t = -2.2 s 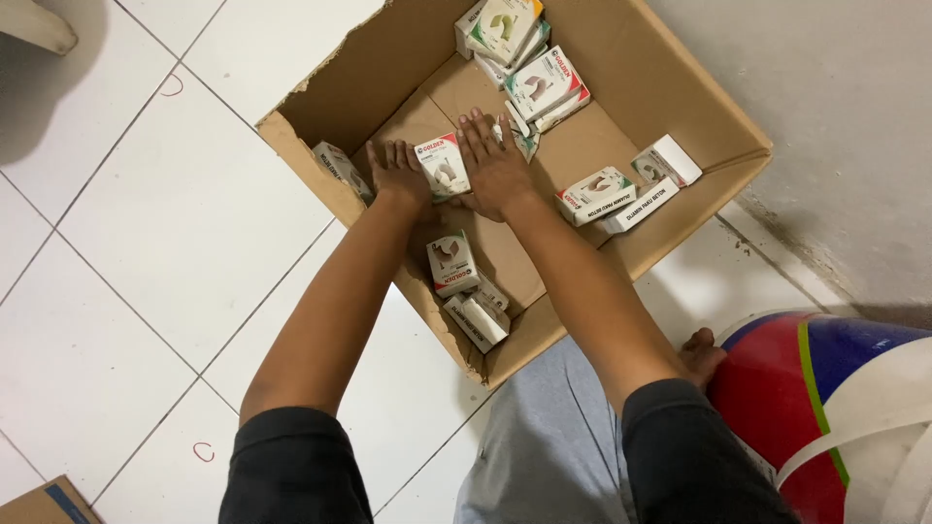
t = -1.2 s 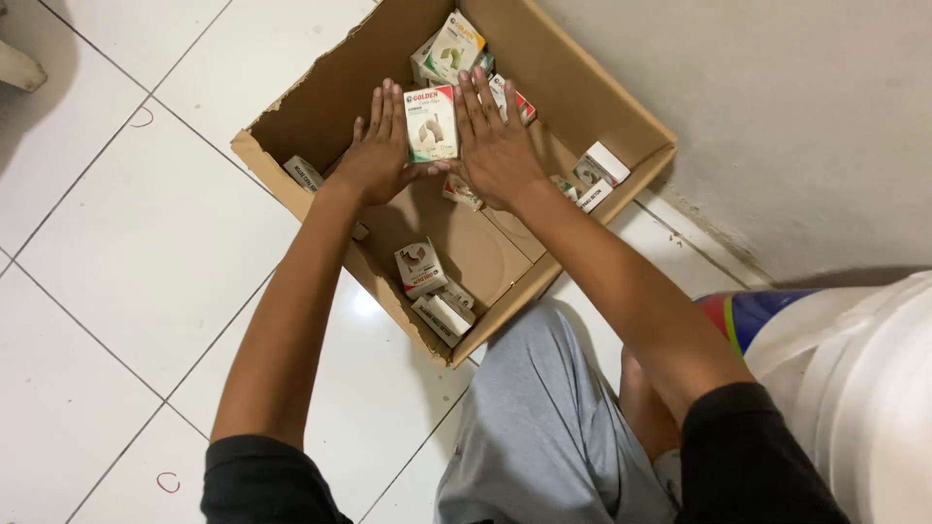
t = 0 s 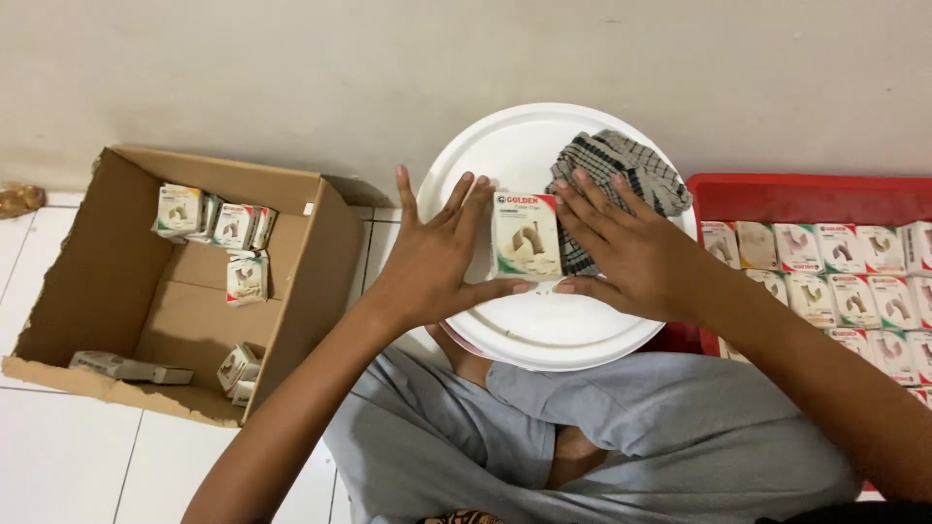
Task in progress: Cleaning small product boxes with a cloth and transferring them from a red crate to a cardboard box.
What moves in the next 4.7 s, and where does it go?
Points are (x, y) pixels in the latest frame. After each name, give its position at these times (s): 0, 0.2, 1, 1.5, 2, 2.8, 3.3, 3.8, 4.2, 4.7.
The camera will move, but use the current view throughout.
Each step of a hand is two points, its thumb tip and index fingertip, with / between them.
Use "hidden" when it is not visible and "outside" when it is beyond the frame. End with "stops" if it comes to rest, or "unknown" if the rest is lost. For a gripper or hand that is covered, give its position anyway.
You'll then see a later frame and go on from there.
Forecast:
small white Golden cable clips box: (526, 236) (542, 244) (558, 245) (569, 258) hidden hidden hidden hidden (575, 253) (574, 255)
grey checkered cloth: (619, 189) (619, 189) (627, 229) (593, 231) (585, 249) (590, 242) (592, 247) (602, 245) (625, 224) (631, 225)
left hand: (523, 289)/(480, 184) (533, 304)/(501, 179) (553, 305)/(563, 197) (557, 308)/(575, 180) (518, 279)/(584, 176) (532, 283)/(592, 178) (518, 276)/(581, 179) (541, 284)/(576, 167) (568, 301)/(571, 180) (566, 305)/(569, 187)
right hand: (562, 287)/(557, 201) (604, 284)/(613, 193) (607, 281)/(625, 204) (599, 275)/(583, 239) (585, 297)/(566, 266) (589, 289)/(573, 259) (584, 296)/(565, 262) (586, 305)/(572, 263) (608, 268)/(597, 224) (613, 268)/(607, 213)

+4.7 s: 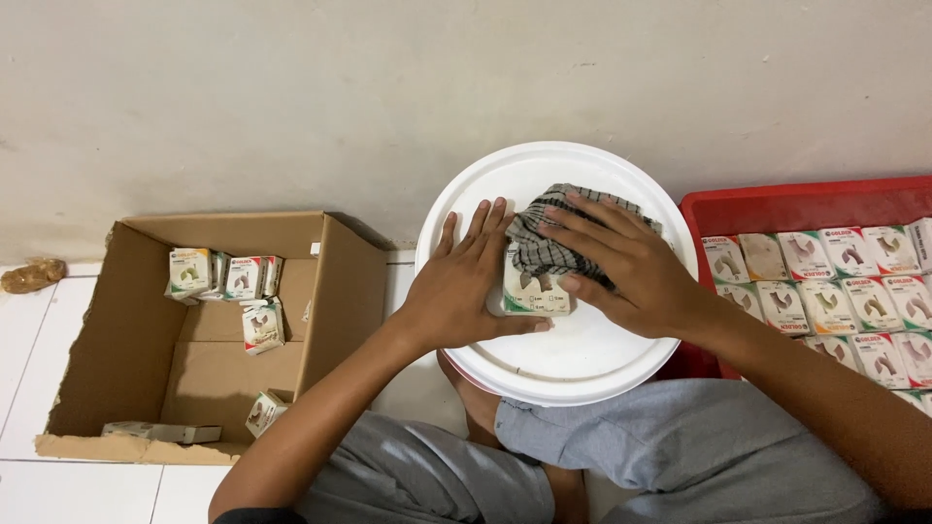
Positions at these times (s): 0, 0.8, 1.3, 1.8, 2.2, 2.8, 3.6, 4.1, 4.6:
grey checkered cloth: (575, 234) (566, 258) (581, 239) (574, 243) (557, 281) (555, 284) (621, 207) stops
left hand: (540, 330)/(509, 219) (543, 333)/(510, 214) (546, 333)/(509, 215) (548, 333)/(511, 218) (506, 323)/(507, 214) (505, 328)/(509, 215) (545, 327)/(510, 224) (525, 339)/(504, 213) (514, 318)/(507, 194)
right hand: (562, 281)/(542, 232) (554, 337)/(528, 278) (559, 294)/(544, 235) (571, 288)/(543, 249) (554, 339)/(522, 313) (546, 332)/(517, 312) (563, 295)/(544, 233) (576, 325)/(559, 229) (566, 308)/(558, 209)

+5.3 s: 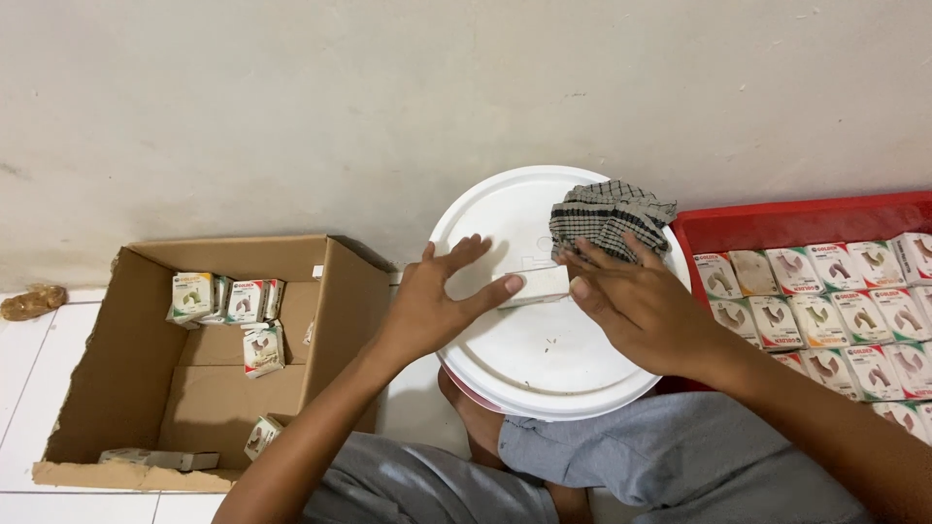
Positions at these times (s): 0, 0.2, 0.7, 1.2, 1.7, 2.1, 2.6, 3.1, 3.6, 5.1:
small white Golden cable clips box: (534, 285) (530, 291) (527, 291) (527, 291) (518, 297) (525, 293) (518, 296) (511, 299) (524, 288) (510, 293)
grey checkered cloth: (609, 223) (609, 223) (609, 223) (609, 223) (552, 272) (563, 260) (550, 289) (551, 272) (568, 254) (556, 265)
left hand: (517, 286)/(488, 247) (517, 302)/(488, 288) (515, 344)/(492, 253) (438, 242)/(432, 187) (528, 345)/(505, 240) (527, 343)/(505, 227) (520, 337)/(502, 227) (522, 330)/(497, 225) stops
right hand: (577, 284)/(558, 269) (568, 298)/(556, 296) (553, 332)/(553, 264) (587, 292)/(580, 214) (548, 319)/(532, 287) (541, 293)/(533, 262) (543, 337)/(522, 311) (546, 324)/(531, 306) (549, 294)/(541, 267) (536, 319)/(529, 290)

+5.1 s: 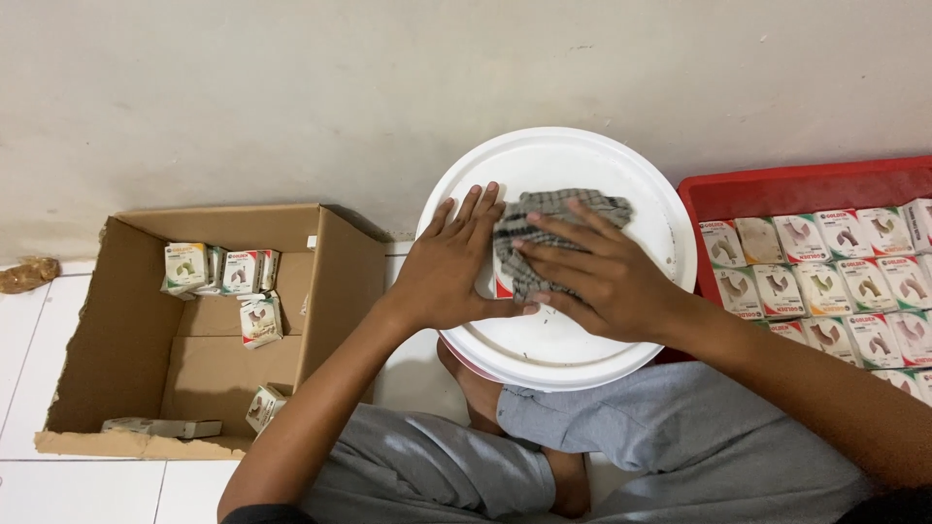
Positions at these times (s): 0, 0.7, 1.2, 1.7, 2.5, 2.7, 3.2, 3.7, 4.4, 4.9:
small white Golden cable clips box: (510, 271) (509, 271) (522, 261) (509, 265) (515, 238) (516, 236) (514, 230) (517, 232) (510, 241) (511, 239)
grey checkered cloth: (558, 240) (556, 242) (569, 220) (554, 242) (564, 215) (562, 216) (562, 211) (561, 208) (560, 229) (558, 223)
left hand: (528, 311)/(501, 205) (523, 310)/(499, 205) (525, 310)/(498, 204) (525, 307)/(498, 203) (532, 281)/(507, 178) (529, 282)/(506, 178) (530, 272)/(505, 169) (533, 276)/(499, 174) (531, 274)/(507, 167) (533, 273)/(506, 167)
right hand: (536, 297)/(529, 267) (541, 300)/(528, 271) (547, 263)/(536, 226) (538, 317)/(521, 261) (542, 260)/(536, 234) (538, 257)/(533, 231) (544, 256)/(538, 225) (550, 260)/(531, 231) (538, 273)/(539, 256) (532, 264)/(534, 249)

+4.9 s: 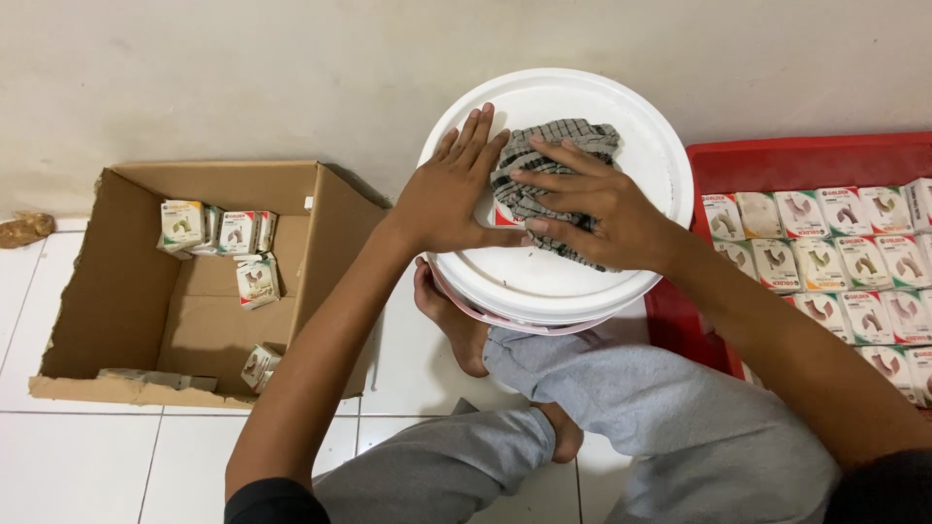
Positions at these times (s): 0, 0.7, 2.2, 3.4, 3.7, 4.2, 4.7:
small white Golden cable clips box: (508, 205) (510, 203) hidden (520, 208) (516, 208) (520, 207) (524, 192)
grey checkered cloth: (556, 183) (554, 184) (545, 201) (602, 151) (618, 145) stops
left hand: (528, 240)/(507, 132) (527, 240)/(508, 133) (513, 263)/(496, 164) (520, 261)/(499, 163) (520, 260)/(501, 161) (501, 262)/(500, 158) (511, 173)/(513, 146)
right hand: (527, 226)/(531, 213) (525, 229)/(528, 210) (520, 261)/(522, 249) (575, 202)/(565, 156) (539, 233)/(535, 156) (553, 257)/(543, 154) (553, 219)/(541, 151)

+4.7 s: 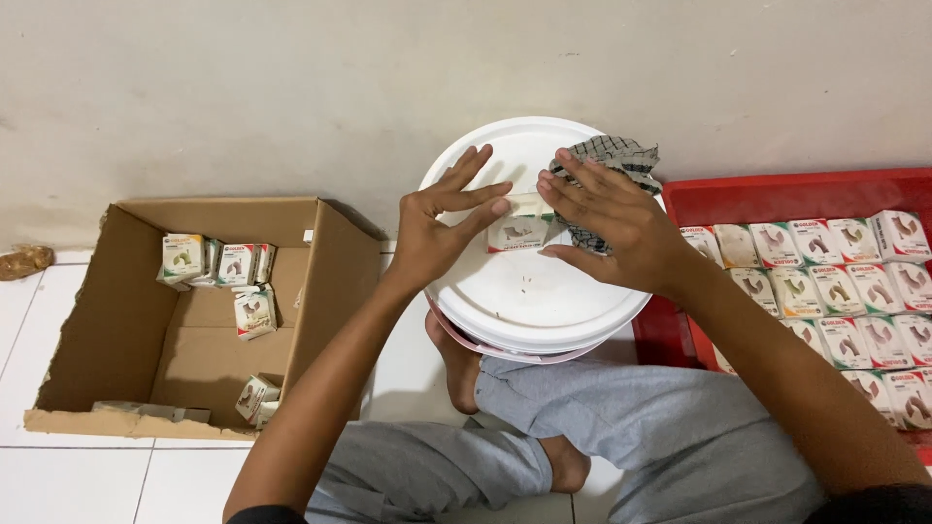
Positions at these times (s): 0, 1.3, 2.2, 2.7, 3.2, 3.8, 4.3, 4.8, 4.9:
small white Golden cable clips box: (520, 224) (512, 227) (498, 236) (500, 241) (502, 245) (503, 244) (504, 244) (503, 248) hidden
grey checkered cloth: (601, 183) (597, 176) (538, 209) (535, 212) (537, 216) (535, 208) (543, 203) (539, 211) (537, 216)
left hand: (508, 207)/(509, 183) (519, 279)/(494, 184) (521, 270)/(496, 179) (522, 275)/(493, 181) (522, 280)/(493, 186) (524, 271)/(489, 179) (528, 278)/(490, 185) stops
right hand: (547, 249)/(535, 189) (575, 216)/(575, 192) (534, 268)/(535, 249) (527, 272)/(532, 260) (528, 271)/(545, 263) (527, 271)/(536, 254) (530, 263)/(535, 243) (530, 271)/(539, 253) (534, 277)/(541, 261)

